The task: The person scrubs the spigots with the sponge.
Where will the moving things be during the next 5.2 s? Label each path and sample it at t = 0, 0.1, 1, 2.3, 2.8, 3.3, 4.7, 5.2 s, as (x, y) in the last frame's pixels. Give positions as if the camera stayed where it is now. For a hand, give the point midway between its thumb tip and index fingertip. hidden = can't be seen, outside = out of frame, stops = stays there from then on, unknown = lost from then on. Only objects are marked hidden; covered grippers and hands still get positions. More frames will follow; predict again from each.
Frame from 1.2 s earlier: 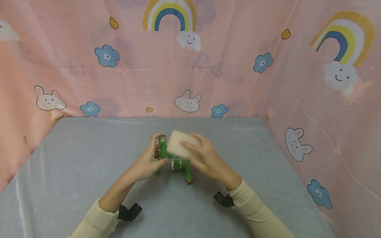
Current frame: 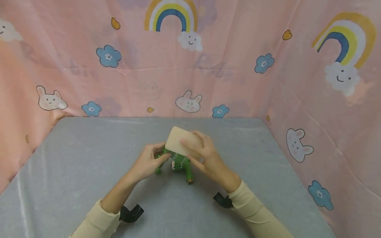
cream sponge: (183, 142) (186, 140) (183, 142) (195, 143) (186, 147) (188, 143) (182, 147) (191, 141)
green spigot: (169, 154) (172, 153) (164, 152) (165, 149) (165, 149) (163, 143) (164, 144) (164, 141)
left hand: (177, 148) (178, 149) (176, 149) (173, 149) (173, 150) (170, 143) (171, 143) (166, 140)
right hand: (191, 148) (193, 146) (192, 147) (203, 145) (195, 149) (197, 147) (190, 151) (198, 144)

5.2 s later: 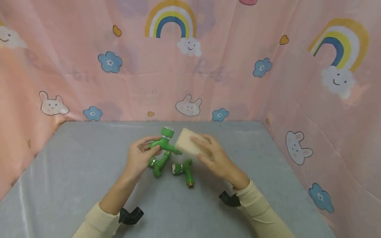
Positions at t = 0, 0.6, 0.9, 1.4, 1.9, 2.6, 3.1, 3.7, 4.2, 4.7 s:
cream sponge: (191, 143) (195, 150) (190, 141) (192, 145) (183, 151) (183, 145) (191, 143) (186, 146) (196, 142) (189, 142)
green spigot: (164, 143) (158, 138) (161, 141) (159, 142) (163, 144) (169, 154) (166, 149) (166, 149) (164, 148) (166, 151)
left hand: (166, 143) (159, 138) (161, 139) (160, 140) (164, 142) (174, 148) (169, 144) (176, 150) (169, 144) (171, 146)
right hand: (198, 147) (203, 148) (198, 145) (199, 148) (191, 154) (192, 150) (200, 147) (196, 148) (204, 144) (197, 145)

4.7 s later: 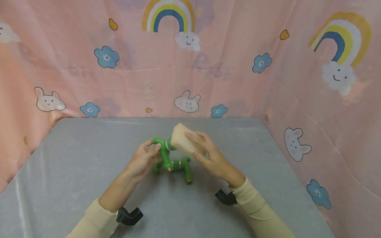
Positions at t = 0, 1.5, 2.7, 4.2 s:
cream sponge: (187, 139) (183, 141) (182, 153) (185, 141)
green spigot: (164, 148) (165, 149) (155, 140) (169, 153)
left hand: (169, 143) (168, 139) (156, 136) (176, 152)
right hand: (195, 142) (192, 143) (190, 154) (195, 145)

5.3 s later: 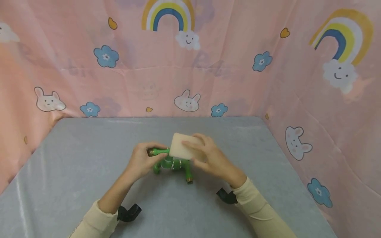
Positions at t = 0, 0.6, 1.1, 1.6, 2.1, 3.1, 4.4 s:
cream sponge: (186, 147) (190, 141) (193, 144) (195, 142) (195, 142) (196, 142) (193, 144)
green spigot: (166, 155) (168, 156) (162, 154) (137, 143) (127, 148) (121, 153) (119, 153)
left hand: (174, 152) (171, 153) (166, 150) (141, 138) (131, 144) (123, 142) (155, 145)
right hand: (194, 150) (199, 146) (200, 147) (203, 144) (203, 144) (204, 144) (200, 146)

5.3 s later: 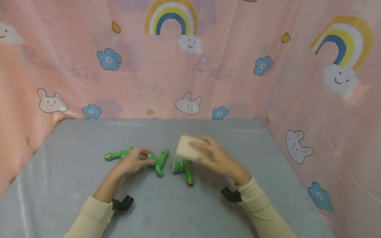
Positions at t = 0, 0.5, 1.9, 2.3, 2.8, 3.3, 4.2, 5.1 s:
cream sponge: (192, 148) (192, 148) (201, 138) (186, 151) (203, 138) (184, 150) (191, 139) (203, 134)
green spigot: (160, 162) (160, 160) (164, 153) (166, 154) (161, 151) (164, 152) (162, 149) (161, 148)
left hand: (160, 157) (162, 151) (167, 144) (174, 147) (168, 142) (173, 145) (163, 138) (161, 136)
right hand: (199, 150) (199, 150) (204, 143) (191, 154) (207, 141) (190, 152) (198, 144) (207, 138)

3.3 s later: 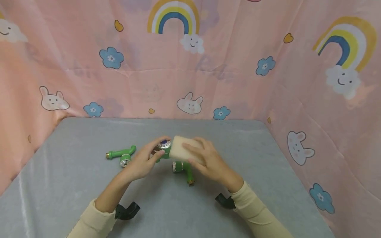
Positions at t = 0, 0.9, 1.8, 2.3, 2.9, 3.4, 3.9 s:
cream sponge: (186, 149) (193, 139) (205, 134) (202, 134) (190, 150) (202, 146) (194, 143)
left hand: (174, 145) (164, 137) (163, 135) (164, 136) (178, 145) stops
right hand: (192, 152) (199, 144) (209, 137) (208, 138) (196, 151) (207, 146) (200, 145)

